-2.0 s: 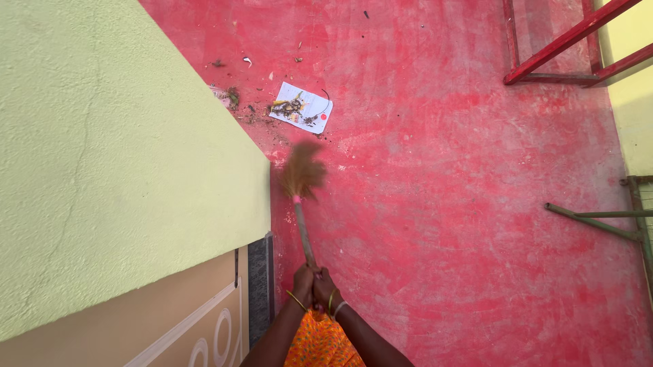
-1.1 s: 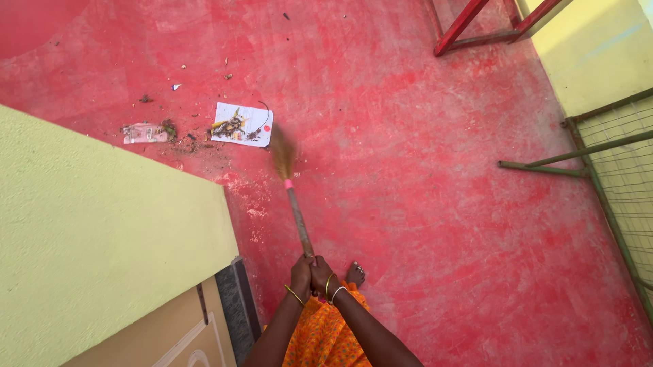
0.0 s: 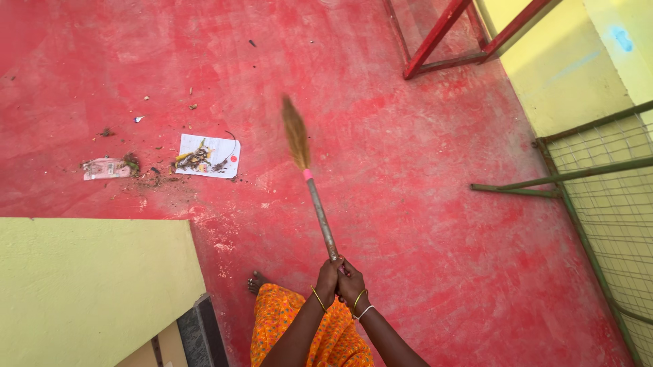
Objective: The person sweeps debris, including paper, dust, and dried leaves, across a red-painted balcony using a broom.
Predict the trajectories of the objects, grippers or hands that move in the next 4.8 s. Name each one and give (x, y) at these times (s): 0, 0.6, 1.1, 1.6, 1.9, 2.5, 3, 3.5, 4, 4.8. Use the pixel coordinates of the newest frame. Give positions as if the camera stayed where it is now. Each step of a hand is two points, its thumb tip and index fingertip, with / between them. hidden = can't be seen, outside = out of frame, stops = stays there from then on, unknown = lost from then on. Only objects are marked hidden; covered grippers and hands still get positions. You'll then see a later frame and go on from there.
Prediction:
grass broom with metal handle: (309, 180) (117, 204) (170, 204) (148, 185) (149, 208) (235, 163) (292, 127) (312, 123) (414, 158) (393, 97)
white sheet of paper: (208, 156) (109, 148) (116, 156) stops
clear plastic wrapper: (107, 168) (59, 156) (82, 166) stops
pile of dried leaves and dirt: (193, 159) (106, 131) (139, 140) stops
left hand: (338, 254)/(342, 261) (188, 241)/(200, 242) (209, 246)/(218, 248) (203, 255)/(211, 256) (205, 253)/(215, 253) (241, 211)/(247, 216) (306, 211)/(309, 210) (345, 190)/(348, 193) (407, 201)/(404, 209) (416, 147)/(420, 154)
right hand: (336, 268)/(332, 258) (185, 250)/(187, 248) (201, 251)/(200, 244) (204, 266)/(207, 251) (203, 261)/(205, 246) (243, 210)/(240, 213) (300, 219)/(302, 208) (343, 195)/(342, 189) (398, 194)/(393, 198) (408, 153)/(400, 154)

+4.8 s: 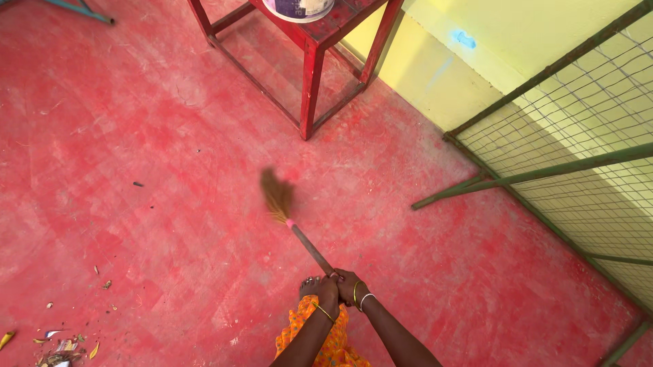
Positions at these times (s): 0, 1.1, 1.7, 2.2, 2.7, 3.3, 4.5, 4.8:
grass broom with metal handle: (293, 226) (413, 164) (400, 109) (321, 151) (207, 211) (153, 246) (91, 227) (162, 157)
left hand: (339, 270)/(345, 273) (427, 222)/(428, 224) (435, 157)/(441, 166) (354, 187)/(358, 190) (260, 222)/(270, 225) (204, 264)/(211, 264) (171, 230)/(175, 227) (203, 206)/(207, 204)
right hand: (334, 278)/(328, 277) (424, 227)/(417, 226) (428, 159)/(423, 161) (346, 196)/(344, 197) (260, 229)/(255, 235) (204, 273)/(202, 278) (178, 233)/(172, 235) (203, 215)/(204, 214)

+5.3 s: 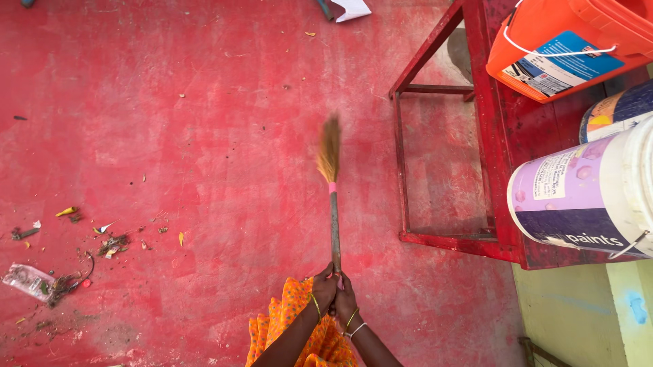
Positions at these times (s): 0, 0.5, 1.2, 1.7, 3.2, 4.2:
grass broom with metal handle: (333, 194) (367, 164) (421, 147) (460, 180) (310, 89) (318, 24)
left hand: (336, 270)/(330, 260) (356, 217)/(358, 210) (411, 203)/(411, 204) (444, 187)/(441, 194) (342, 142)/(345, 149) (322, 86)/(324, 90)
right hand: (335, 281)/(335, 270) (352, 222)/(353, 216) (405, 196)/(399, 197) (437, 191)/(430, 190) (337, 147)/(332, 147) (314, 89)/(315, 85)

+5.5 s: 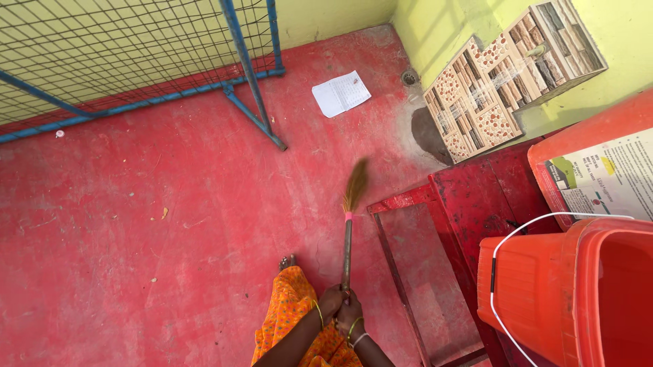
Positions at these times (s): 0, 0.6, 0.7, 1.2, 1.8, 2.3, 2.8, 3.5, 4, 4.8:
grass broom with metal handle: (348, 221) (367, 173) (366, 177) (379, 136) (383, 102) (368, 86) (350, 34) (324, 5) (332, 24) (333, 77)
white sheet of paper: (341, 94) (341, 94) (341, 94) (341, 94) (341, 94) (341, 94) (314, 33) (297, 39) (271, 47) (259, 110)
left hand: (353, 288)/(354, 284) (355, 236)/(356, 234) (350, 224)/(347, 221) (357, 209)/(360, 202) (380, 177)/(364, 159) (393, 143)/(393, 143) (376, 74)/(380, 80) (362, 49)/(364, 56) (373, 61)/(381, 76) (377, 103)/(380, 113)
right hand: (339, 292)/(339, 283) (345, 240)/(344, 234) (345, 218)/(342, 215) (350, 207)/(354, 202) (377, 166)/(376, 162) (388, 139)/(384, 137) (378, 78)/(379, 81) (359, 46)/(357, 40) (393, 46)/(387, 39) (382, 100)/(378, 95)

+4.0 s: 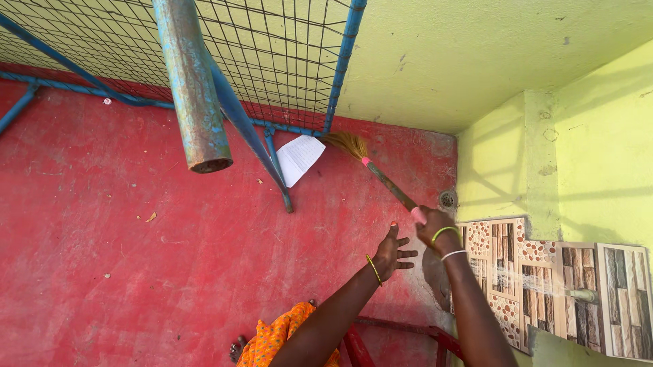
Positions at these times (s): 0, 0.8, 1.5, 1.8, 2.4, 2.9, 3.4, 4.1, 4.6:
grass broom with metal handle: (370, 166) (345, 216) (356, 241) (340, 226) (326, 255) (280, 289) (197, 235) (205, 225) (142, 228)
left hand: (392, 224)/(398, 232) (375, 267)/(375, 274) (386, 284)/(391, 293) (383, 282)/(385, 290) (337, 325)/(340, 333) (289, 348)/(292, 354) (230, 317)/(229, 313) (232, 317)/(235, 315) (209, 311)/(210, 301)
right hand: (419, 223)/(418, 209) (380, 271)/(381, 259) (391, 298)/(393, 296) (380, 309)/(383, 296) (332, 345)/(342, 328) outside/(285, 366) (217, 345)/(228, 321) (228, 331)/(232, 317) (209, 323)/(216, 302)

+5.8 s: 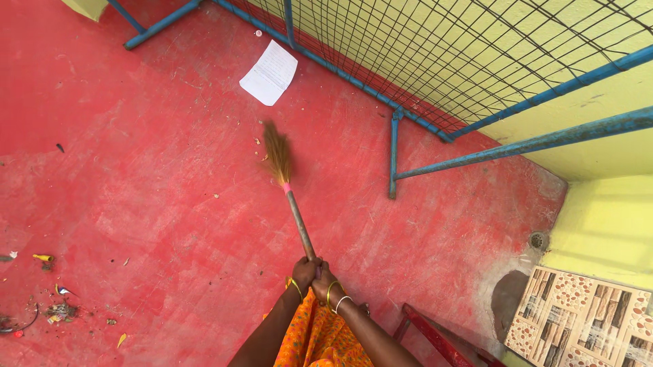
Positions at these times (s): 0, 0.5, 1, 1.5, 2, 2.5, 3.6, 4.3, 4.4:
grass broom with metal handle: (289, 194) (382, 174) (384, 136) (310, 78) (286, 110) (277, 135) (185, 138) (185, 118) (207, 108)
left hand: (322, 253)/(322, 257) (383, 237)/(384, 239) (405, 213)/(407, 211) (358, 141)/(358, 138) (315, 153)/(318, 156) (306, 187)/(309, 189) (234, 205)/(234, 200) (252, 180)/(254, 174) (264, 181)/(264, 171)
right hand: (312, 276)/(319, 269) (366, 240)/(371, 236) (400, 222)/(402, 214) (358, 140)/(353, 134) (315, 164)/(309, 164) (306, 201)/(305, 193) (240, 219)/(242, 208) (251, 184)/(254, 173) (260, 184)/(262, 175)

